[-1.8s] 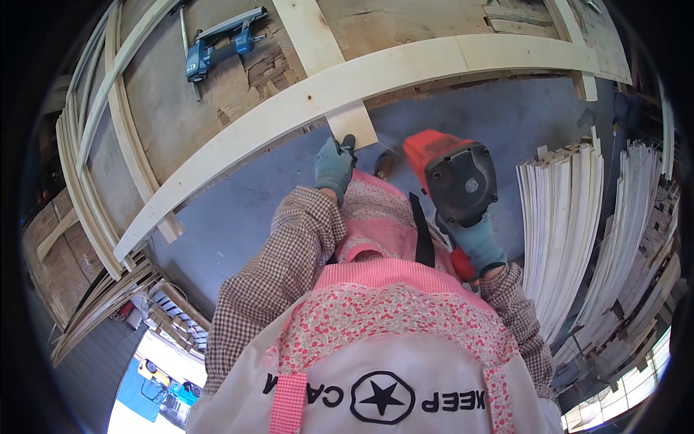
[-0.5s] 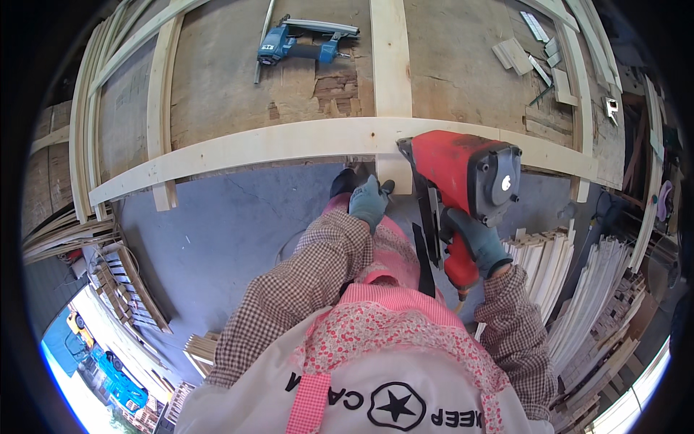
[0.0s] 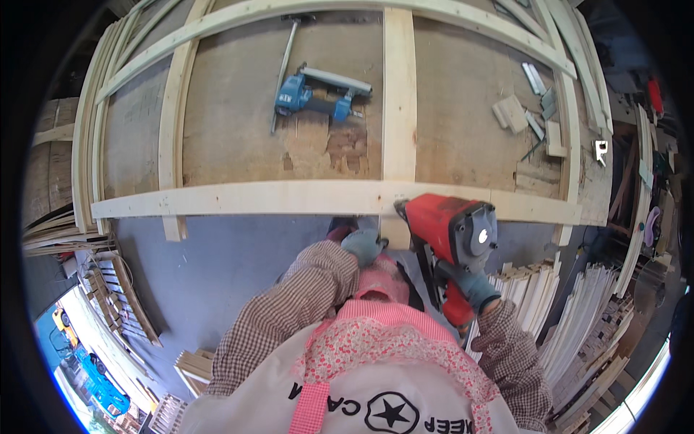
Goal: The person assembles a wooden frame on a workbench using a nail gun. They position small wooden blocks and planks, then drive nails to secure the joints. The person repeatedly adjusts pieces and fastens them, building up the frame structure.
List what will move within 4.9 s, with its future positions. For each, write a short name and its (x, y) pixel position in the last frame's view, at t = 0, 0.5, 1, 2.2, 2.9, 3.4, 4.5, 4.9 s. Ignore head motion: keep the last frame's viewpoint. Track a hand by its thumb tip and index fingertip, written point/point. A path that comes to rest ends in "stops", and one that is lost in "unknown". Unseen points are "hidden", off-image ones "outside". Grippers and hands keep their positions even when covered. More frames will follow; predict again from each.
red pneumatic nail gun: (447, 237) (467, 84) outside outside (515, 300) (486, 371) (607, 213) (601, 208)
left hand: (388, 242)/(377, 243) (320, 186)/(315, 177) (319, 188)/(317, 177) (315, 185)/(315, 172) (348, 189)/(341, 168) (517, 248)/(528, 232) (574, 227)/(575, 210) (565, 227)/(559, 212)
right hand: (437, 268)/(438, 251) (468, 102)/(469, 109) outside (422, 5)/(421, 13) (504, 316)/(511, 306) (477, 373)/(481, 373) (607, 225)/(606, 217) (603, 223)/(600, 213)

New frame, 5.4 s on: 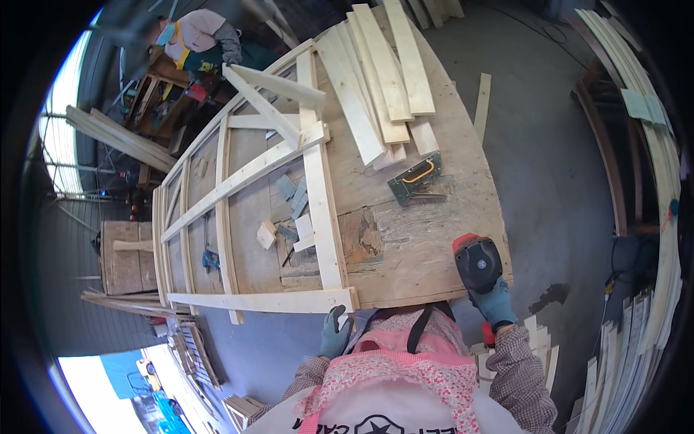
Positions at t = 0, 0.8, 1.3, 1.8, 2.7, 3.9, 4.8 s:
red pneumatic nail gun: (477, 264) (511, 265) (441, 250) (443, 248) (446, 272) (454, 264) (432, 269)
short wooden brace plank: (264, 106) (264, 106) (264, 106) (264, 106) (267, 123) (260, 133) (275, 121)
left hand: (351, 321)/(342, 308) (314, 338)/(306, 330) (251, 296)/(244, 285) (261, 195)/(255, 173) (294, 132)/(296, 128) (297, 160)/(307, 133) (304, 112)/(303, 105)
right hand: (472, 287)/(483, 279) (505, 273)/(505, 275) (434, 262)/(439, 265) (437, 261)/(439, 266) (435, 289)/(437, 292) (438, 273)/(441, 277) (416, 290)/(422, 291)

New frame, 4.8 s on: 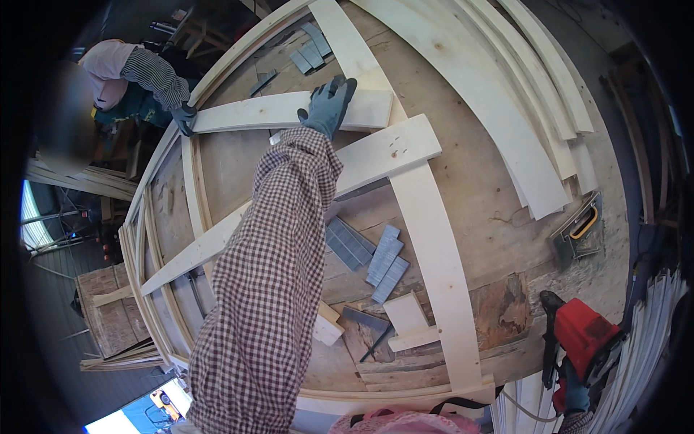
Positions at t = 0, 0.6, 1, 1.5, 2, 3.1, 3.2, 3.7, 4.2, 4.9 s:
red pneumatic nail gun: (580, 336) (580, 343) (578, 343) (478, 85) (411, 73) (402, 75) (416, 87) (555, 344) (561, 321) (568, 318)
short wooden brace plank: (287, 111) (293, 109) (294, 106) (298, 107) (294, 106) (290, 104) (290, 105) (268, 105) stops
left hand: (357, 93)/(343, 80) (370, 104)/(353, 83) (359, 138)/(341, 106) (361, 138)/(343, 108) (362, 137)/(344, 109) (364, 134)/(345, 107) (361, 136)/(342, 109) (337, 162)/(310, 141) (362, 408)/(362, 394) (399, 419)/(394, 404)
right hand: (569, 365)/(570, 361) (570, 373)/(572, 361) (569, 371)/(574, 359) (500, 128)/(504, 144) (419, 106)/(425, 115) (414, 107)/(427, 121) (429, 128)/(443, 148) (548, 354)/(553, 344) (554, 352)/(559, 333) (565, 341)/(567, 331)

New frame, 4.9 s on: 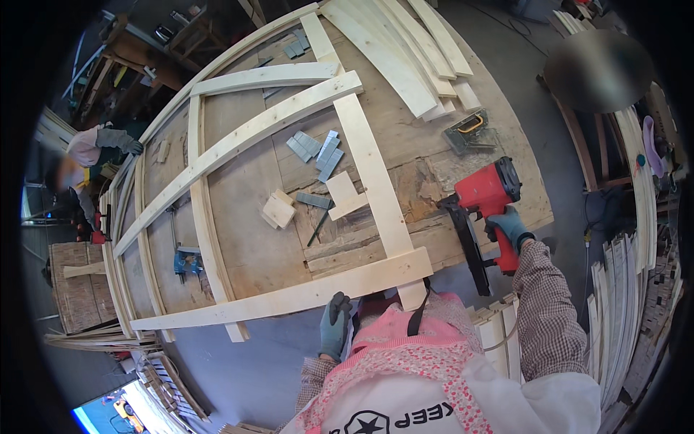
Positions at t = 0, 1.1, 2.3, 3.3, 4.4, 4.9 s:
left hand: (346, 307)/(341, 296) (313, 375)/(303, 370) (229, 427)/(230, 428) (162, 398)/(164, 396) (130, 335)/(136, 335) (134, 327)/(136, 325)
right hand: (489, 218)/(491, 215) (360, 236)/(361, 239) (184, 372)/(186, 372) (160, 356)/(160, 354) (136, 336)/(139, 329) (137, 338)/(138, 331)

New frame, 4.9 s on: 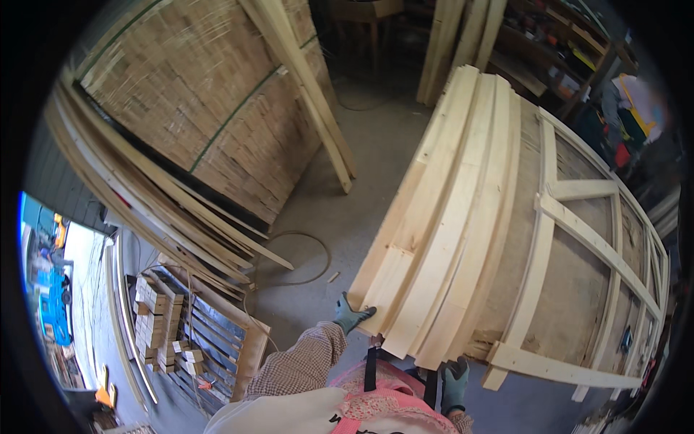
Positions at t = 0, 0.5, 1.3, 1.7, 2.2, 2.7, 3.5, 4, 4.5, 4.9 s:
bundle of long wooden planks: (309, 92) (309, 92) (309, 92) (309, 92) (319, 52) (315, 60) (372, 68) (359, 263) (314, 325) (332, 350)
left hand: (374, 311)/(344, 293) (336, 315)/(316, 305) (209, 291)/(205, 288) (228, 243)/(230, 243) (243, 178)/(239, 173) (257, 95)/(265, 94) (312, 102)/(334, 121) (318, 171)/(343, 178) (306, 255)/(329, 268) (317, 331)/(342, 339)
right hand: (446, 371)/(462, 358) (449, 335)/(463, 319) (275, 127)/(289, 97) (271, 15)/outside outside outside outside (226, 159)/(232, 140) (241, 390)/(270, 407) outside

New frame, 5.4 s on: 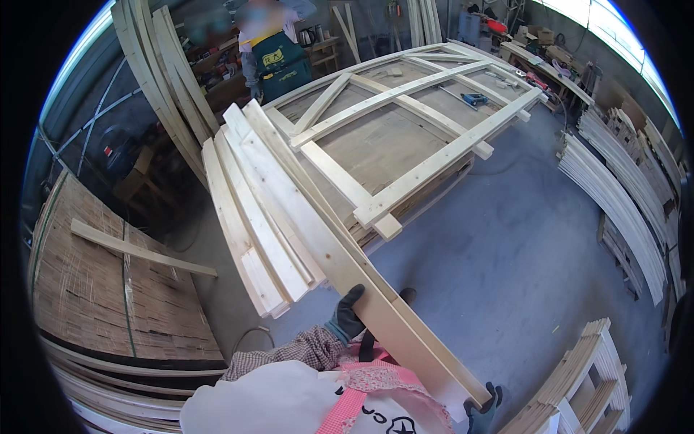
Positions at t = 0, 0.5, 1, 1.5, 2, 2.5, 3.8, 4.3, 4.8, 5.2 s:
bundle of long wooden planks: (336, 260) (401, 142) (408, 108) (413, 113) (413, 113) (413, 113) (413, 113) (406, 126) (420, 115) (419, 107)
long pale wooden plank: hidden hidden (414, 101) (418, 109) (431, 102) (460, 90) (467, 77) stops
long two-tone wooden plank: hidden hidden hidden (415, 104) (415, 104) (415, 104) (435, 100) (436, 100) (432, 104) (432, 98)
left hand: (358, 289)/(369, 285) (425, 172)/(429, 173) (413, 156)/(397, 161) (433, 155)/(421, 156) (461, 104)/(454, 114) (487, 97)/(484, 105) (477, 117)/(458, 119) (436, 146)/(427, 157) (447, 135)/(435, 142) (464, 139)/(445, 144)
right hand: (468, 402)/(496, 386) (498, 270)/(513, 268) (464, 145)/(476, 127) (467, 149)/(479, 142) (494, 133)/(490, 139) (510, 124)/(513, 116) (486, 122)/(482, 128) (482, 131)/(481, 139) (476, 136)/(476, 136) (478, 158)/(473, 143)

